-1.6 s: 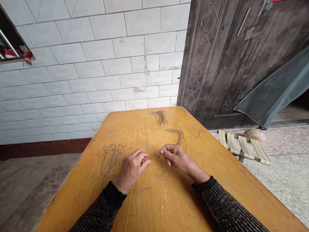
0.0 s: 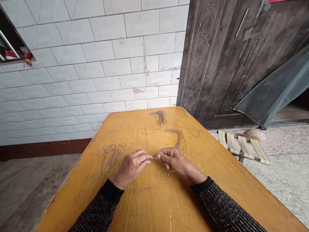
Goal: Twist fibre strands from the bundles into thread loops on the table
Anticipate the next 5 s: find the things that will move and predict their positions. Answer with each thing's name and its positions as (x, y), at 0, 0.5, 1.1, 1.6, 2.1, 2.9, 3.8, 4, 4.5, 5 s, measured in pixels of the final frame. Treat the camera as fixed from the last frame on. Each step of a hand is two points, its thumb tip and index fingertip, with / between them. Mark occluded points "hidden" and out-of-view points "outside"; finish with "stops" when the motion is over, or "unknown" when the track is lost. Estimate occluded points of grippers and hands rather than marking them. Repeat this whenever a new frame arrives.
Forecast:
thin wire strand: (168, 175) (173, 176) (170, 172) (169, 176) (168, 175) (161, 174) (160, 171) (157, 172) (152, 169) (149, 170)
left hand: (149, 162)/(153, 159) (146, 162)/(146, 168) (143, 153)/(144, 154) (147, 155)/(146, 157) (142, 150)/(141, 153) (147, 156)/(150, 159) (148, 157)/(153, 158) (148, 157)/(153, 161) (146, 152)/(146, 156) (145, 151)/(144, 156)
right hand: (156, 155)/(161, 162) (157, 161)/(161, 166) (159, 152)/(163, 157) (156, 156)/(158, 161) (156, 153)/(160, 159) (155, 154)/(155, 160) (150, 163)/(147, 167) (148, 164)/(149, 171) (147, 165)/(152, 174) (144, 169)/(148, 177)

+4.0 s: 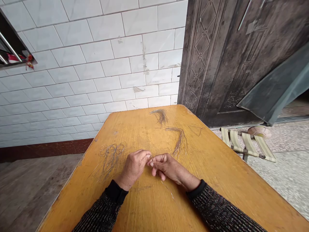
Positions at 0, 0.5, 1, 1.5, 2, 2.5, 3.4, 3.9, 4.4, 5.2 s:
thin wire strand: (158, 170) (153, 168) (150, 168) (147, 165) (150, 159) (147, 160) (138, 156) (148, 159) (155, 164) (160, 156)
left hand: (149, 156)/(154, 159) (147, 151)/(147, 155) (146, 150)/(145, 155) (142, 146)/(142, 152) (136, 143)/(137, 145) (145, 146)/(148, 150) (134, 141)/(135, 144) (151, 151)/(152, 158) (159, 160)/(158, 169) (159, 163)/(160, 166)
right hand: (149, 162)/(150, 169) (148, 164)/(154, 172) (145, 168)/(149, 175) (146, 165)/(146, 172) (148, 163)/(147, 168) (147, 164)/(146, 170) (145, 171)/(143, 178) (157, 151)/(156, 157) (157, 152)/(162, 159) (161, 146)/(163, 153)

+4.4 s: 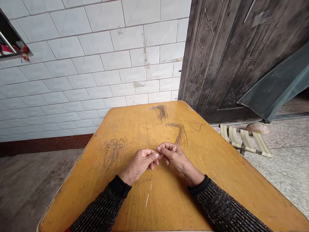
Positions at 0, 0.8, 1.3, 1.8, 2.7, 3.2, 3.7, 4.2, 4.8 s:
thin wire strand: (155, 159) (160, 151) (164, 147) (167, 145) (172, 162) (158, 149) (172, 137) (179, 133) (179, 132)
left hand: (159, 155)/(158, 163) (159, 157)/(160, 161) (162, 163)/(163, 164) (163, 167)/(163, 168) (152, 151)/(156, 152) (143, 146)/(147, 145) (136, 138)/(138, 130) (139, 143)/(144, 140) (140, 144)/(144, 144)
right hand: (157, 146)/(162, 154) (162, 141)/(163, 148) (166, 137)/(167, 143) (168, 136)/(168, 143) (163, 145)/(164, 149) (155, 154)/(156, 153) (169, 140)/(171, 140) (179, 134)/(181, 136) (180, 136)/(179, 137)

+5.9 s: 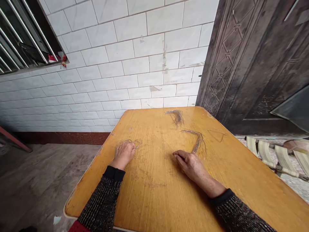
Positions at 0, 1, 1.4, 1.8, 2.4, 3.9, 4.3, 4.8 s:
thin wire strand: (132, 147) (142, 145) (166, 154) (165, 155) (163, 152) (169, 165) (171, 162) (176, 163)
left hand: (132, 150)/(134, 150) (144, 143)/(142, 144) (165, 162)/(168, 166) (159, 158)/(161, 153) (156, 157)/(157, 159) (158, 151)/(161, 146) (149, 145)/(149, 141) (139, 144)/(141, 142)
right hand: (177, 156)/(173, 158) (173, 156)/(169, 159) (166, 154)/(167, 161) (167, 152)/(169, 161) (167, 154)/(167, 161) (166, 161)/(167, 168) (166, 159)/(168, 166) (172, 153)/(171, 157)

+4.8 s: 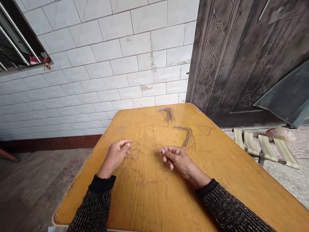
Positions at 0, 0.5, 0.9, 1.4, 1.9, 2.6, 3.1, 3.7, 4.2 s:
thin wire strand: (165, 160) (166, 152) (165, 151) (166, 148) (171, 169) (193, 231) (185, 194) (177, 171) (184, 177)
left hand: (130, 144)/(132, 142) (159, 148)/(157, 146) (158, 145)/(158, 147) (159, 149)/(159, 152) (163, 170)/(164, 167) (172, 228)/(177, 229) (156, 183)/(160, 185) (154, 159)/(157, 161) (152, 161)/(152, 167)
right hand: (161, 150)/(161, 154) (165, 145)/(161, 146) (164, 146)/(159, 146) (165, 145)/(162, 146) (170, 168)/(168, 171) outside/(187, 229) (185, 197)/(182, 198) (164, 159)/(164, 162) (168, 163)/(167, 166)

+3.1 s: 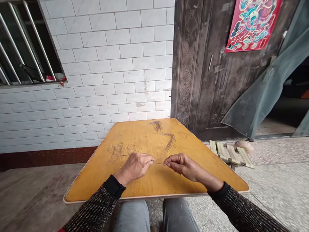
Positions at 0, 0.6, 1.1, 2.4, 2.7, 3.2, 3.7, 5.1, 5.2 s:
thin wire strand: (168, 165) (164, 159) (168, 163) (166, 159) (166, 159) (166, 161) (166, 161) (160, 161) (160, 161)
left hand: (150, 161)/(153, 164) (148, 152)/(150, 155) (146, 155)/(147, 159) (151, 152)/(149, 158) (150, 150)/(147, 156) (148, 155)/(145, 160) (143, 152)/(140, 157) (149, 152)/(149, 156) (149, 152)/(148, 156)
right hand: (167, 165)/(166, 169) (155, 150)/(155, 154) (158, 154)/(157, 158) (158, 153)/(157, 158) (158, 154)/(156, 158) (159, 156)/(157, 161) (160, 155)/(159, 158) (154, 156)/(153, 157) (154, 156)/(153, 157)

